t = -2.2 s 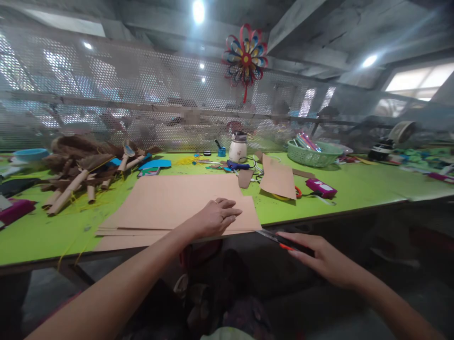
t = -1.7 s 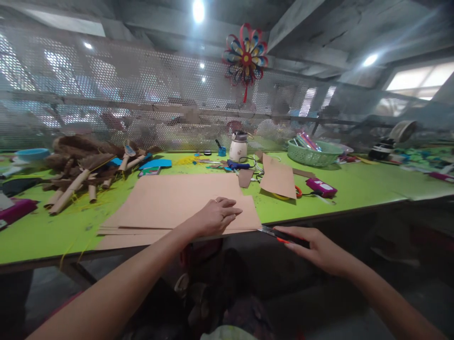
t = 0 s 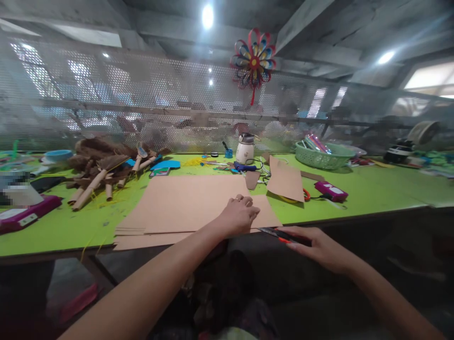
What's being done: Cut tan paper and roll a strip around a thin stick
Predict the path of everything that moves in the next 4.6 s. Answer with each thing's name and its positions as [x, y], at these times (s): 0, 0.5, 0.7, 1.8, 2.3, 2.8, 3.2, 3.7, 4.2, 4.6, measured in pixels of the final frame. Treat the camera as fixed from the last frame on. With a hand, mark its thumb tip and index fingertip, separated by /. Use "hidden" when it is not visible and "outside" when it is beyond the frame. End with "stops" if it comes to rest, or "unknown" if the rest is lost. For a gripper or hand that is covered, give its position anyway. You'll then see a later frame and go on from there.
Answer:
red and black utility knife: [285, 236] [283, 235] [279, 235] [241, 242] [239, 241] [251, 239] [237, 244] [209, 248] [187, 253] [178, 255]
left hand: [258, 214]/[258, 215] [222, 214]/[228, 213] [222, 215]/[229, 213] [222, 216]/[228, 213] [229, 214]/[232, 214] [204, 218]/[205, 221] [189, 221]/[198, 218] stops
right hand: [288, 246]/[275, 231] [285, 243]/[273, 229] [280, 243]/[269, 229] [246, 250]/[232, 236] [242, 250]/[229, 236] [255, 248]/[243, 235] [240, 253]/[229, 238] [210, 256]/[198, 243] [189, 262]/[176, 248] [177, 263]/[166, 250]

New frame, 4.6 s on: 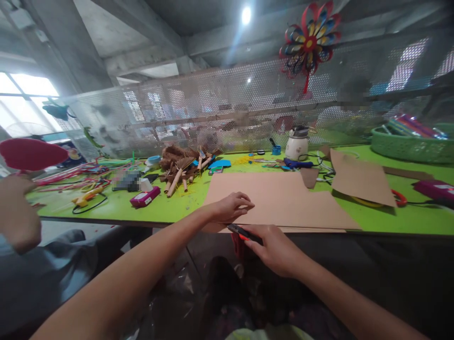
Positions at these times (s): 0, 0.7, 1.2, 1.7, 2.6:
red and black utility knife: [245, 234] [247, 263] [317, 166] [313, 165] [313, 165]
folded tan paper strip: [270, 207] [269, 206] [265, 206] [263, 205] [267, 194]
left hand: [249, 211]/[256, 208] [248, 210]/[255, 207] [250, 207]/[252, 202] [247, 203]/[246, 195] [225, 188]/[225, 192]
right hand: [246, 240]/[235, 229] [262, 277]/[245, 262] [310, 168]/[308, 163] [302, 192]/[302, 192] [315, 179]/[314, 183]

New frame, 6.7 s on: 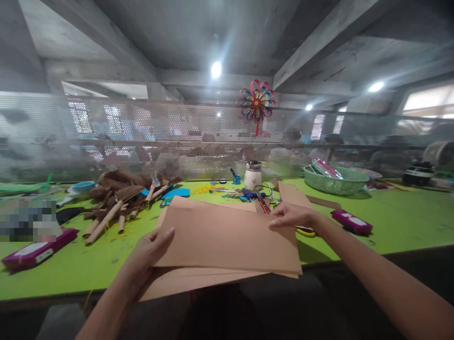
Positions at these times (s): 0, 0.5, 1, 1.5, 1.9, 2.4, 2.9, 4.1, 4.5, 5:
folded tan paper strip: [227, 239] [258, 185] [243, 212] [216, 252] [216, 265] [215, 255] [221, 266] [237, 281] [225, 242] [224, 229]
left hand: [180, 232]/[182, 228] [175, 233]/[178, 227] [179, 233]/[185, 229] [205, 236]/[210, 223] [201, 238]/[195, 220] [197, 243]/[196, 220] [202, 250]/[200, 226] [215, 249]/[221, 237] stops
right hand: [273, 226]/[279, 225] [293, 199]/[287, 196] [272, 222]/[264, 220] [247, 268]/[237, 262] [243, 301]/[240, 301] unknown

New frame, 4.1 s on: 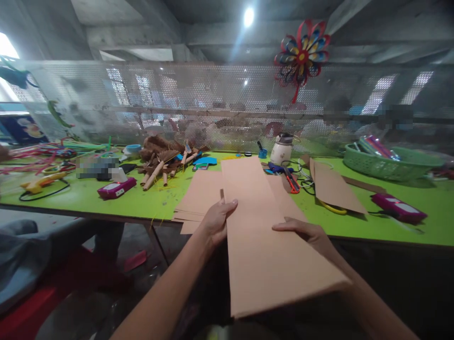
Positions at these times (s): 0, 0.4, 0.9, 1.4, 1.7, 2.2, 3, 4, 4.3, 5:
folded tan paper strip: [260, 230] [251, 199] [251, 188] [245, 194] [247, 193] [250, 196] [255, 204] [261, 210] [263, 211] [263, 226]
left hand: [242, 204]/[246, 196] [243, 202]/[246, 194] [241, 203]/[246, 193] [223, 195]/[236, 188] [241, 199]/[237, 187] [242, 202]/[235, 185] [247, 210]/[242, 190] [247, 216]/[242, 203] [247, 216]/[245, 202] [249, 216]/[250, 204]
right hand: [283, 242]/[274, 232] [281, 227]/[273, 222] [276, 212]/[281, 228] [272, 213]/[280, 235] [271, 217]/[282, 241] [274, 230]/[280, 249] [267, 220]/[257, 211] [281, 196]/[266, 191] [280, 203]/[268, 194] [283, 208]/[273, 197]

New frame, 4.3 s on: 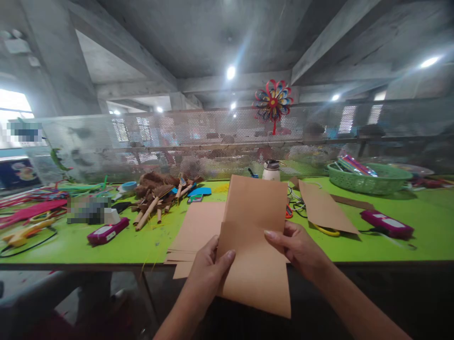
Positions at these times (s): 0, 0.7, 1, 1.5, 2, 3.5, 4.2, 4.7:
folded tan paper strip: [255, 244] [257, 260] [256, 273] [252, 268] [256, 254] [245, 237] stops
left hand: [240, 251]/[239, 235] [241, 251]/[244, 237] [243, 252]/[247, 237] [221, 230]/[231, 237] [259, 254]/[239, 236] [244, 243]/[245, 231] [243, 246]/[245, 238] [243, 243]/[242, 230]
right hand: [269, 234]/[259, 225] [273, 239]/[264, 228] [274, 259]/[264, 250] [278, 258]/[265, 251] [279, 262]/[272, 251] [250, 241]/[250, 230] [250, 235]/[248, 214] [248, 218]/[253, 202]

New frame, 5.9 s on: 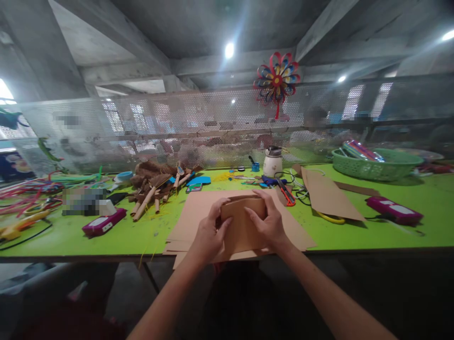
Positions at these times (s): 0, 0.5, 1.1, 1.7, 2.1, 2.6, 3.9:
left hand: [229, 219]/[228, 201] [230, 226]/[232, 206] [229, 222]/[231, 204] [232, 225]/[230, 199] [232, 226]/[226, 195] [235, 227]/[237, 217] [233, 224]/[237, 217]
right hand: [249, 209]/[254, 192] [251, 209]/[256, 194] [252, 213]/[248, 196] [254, 212]/[250, 194] [238, 213]/[226, 193] [237, 210]/[230, 197] [236, 205]/[236, 202]

